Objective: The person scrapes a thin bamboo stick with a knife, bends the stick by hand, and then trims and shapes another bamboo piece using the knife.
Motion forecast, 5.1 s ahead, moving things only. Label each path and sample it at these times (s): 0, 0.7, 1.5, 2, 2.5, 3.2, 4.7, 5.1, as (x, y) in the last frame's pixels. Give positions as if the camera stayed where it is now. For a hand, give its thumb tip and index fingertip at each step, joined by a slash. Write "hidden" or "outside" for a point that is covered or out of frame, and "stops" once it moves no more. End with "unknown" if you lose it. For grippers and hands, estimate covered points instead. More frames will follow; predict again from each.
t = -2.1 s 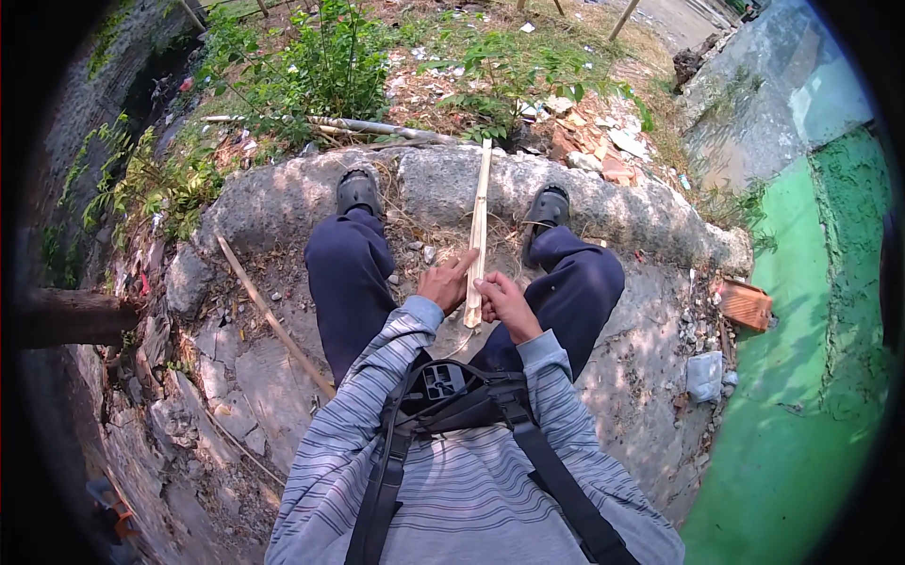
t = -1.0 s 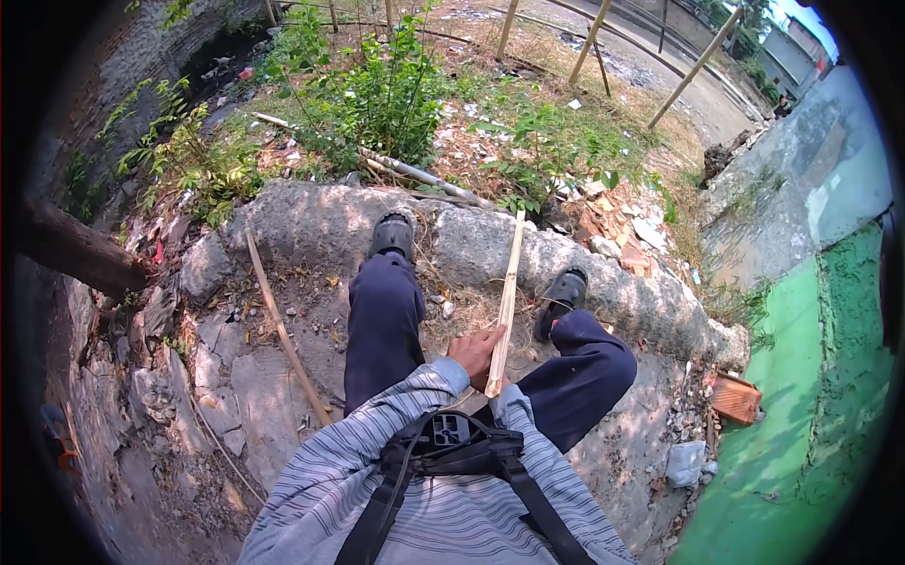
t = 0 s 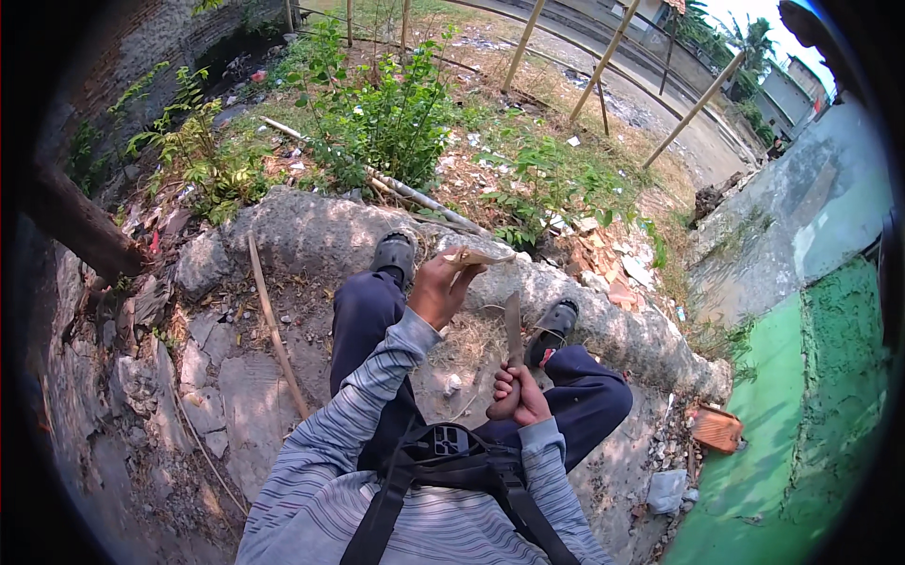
split bamboo strip: (478, 257) (487, 219) (550, 262) (564, 261) stops
machete with dark handle: (513, 353) (634, 289) (665, 287) (671, 279) (655, 269) (659, 284) (674, 295) (678, 288)
left hand: (480, 268)/(482, 258) (493, 243)/(486, 227) (562, 221)/(567, 250) (573, 214)/(579, 249) (570, 210)/(578, 244) (573, 209)/(577, 244) (585, 209)/(584, 243) (585, 210)/(582, 241)
right hand: (509, 370)/(505, 367) (599, 364)/(600, 356) (629, 376)/(612, 368) (645, 382)/(616, 369) (634, 376)/(605, 364) (636, 386)/(611, 367) (674, 366)/(688, 313) (677, 357)/(695, 306)

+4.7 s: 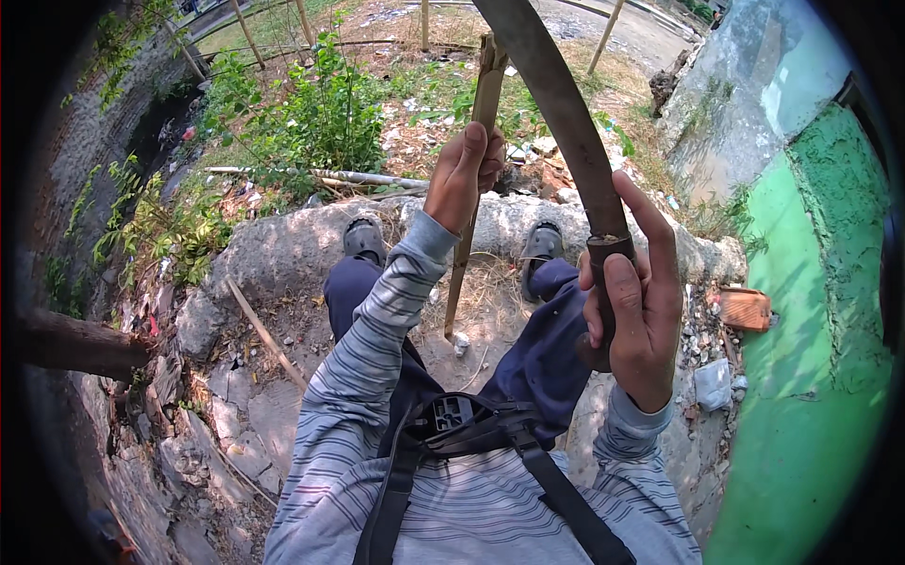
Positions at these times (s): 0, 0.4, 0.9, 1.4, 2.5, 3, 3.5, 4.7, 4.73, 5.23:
split bamboo strip: (472, 184) (473, 183) (471, 182) (471, 183) (527, 169) (510, 155) (513, 151) (531, 136) (531, 138) (519, 168)
machete with dark handle: (590, 167) (593, 158) (589, 158) (590, 157) (641, 125) (630, 105) (630, 109) (705, 152) (696, 155) (697, 145)
left hand: (471, 119)/(494, 155) (468, 121)/(492, 154) (467, 120)/(492, 154) (466, 119)/(491, 155) (505, 237)/(505, 252) (482, 209)/(474, 229) (484, 210)/(475, 232) (508, 210)/(496, 226) (510, 214)/(498, 226) (473, 276)/(441, 222)
right hand: (620, 251)/(622, 184) (622, 239)/(628, 172) (620, 237)/(622, 171) (621, 235)/(624, 168) (706, 245)/(706, 176) (715, 230)/(712, 156) (713, 235)/(710, 159) (738, 208)/(703, 189) (731, 209)/(698, 190) (718, 199)/(692, 196)

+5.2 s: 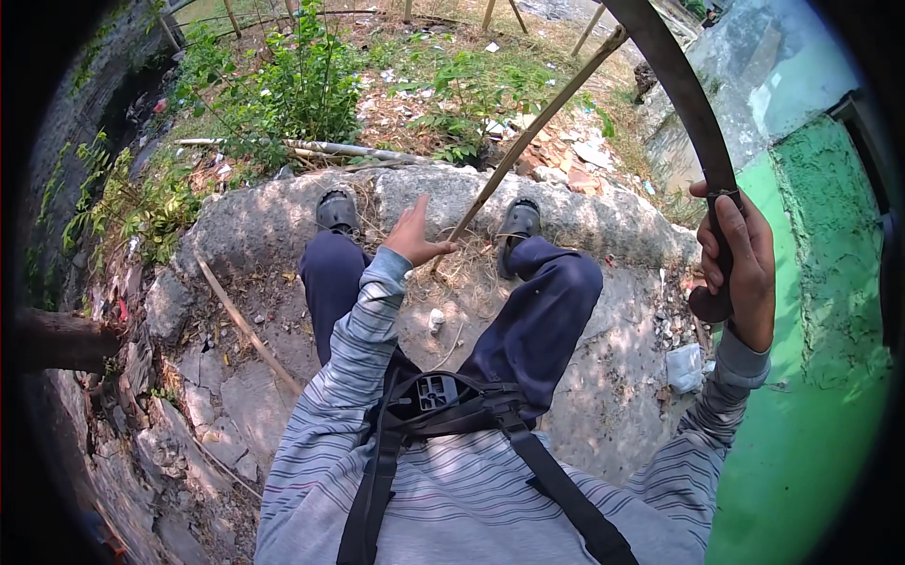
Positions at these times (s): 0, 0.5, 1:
split bamboo strip: (520, 144) (500, 147) (520, 132)
machete with dark handle: (707, 141) (701, 116) (697, 131)
left hand: (452, 253)/(419, 196) (453, 272)/(421, 227) (464, 240)/(447, 227)
right hand: (725, 196)/(696, 189) (722, 158)/(693, 166) (729, 210)/(697, 216)

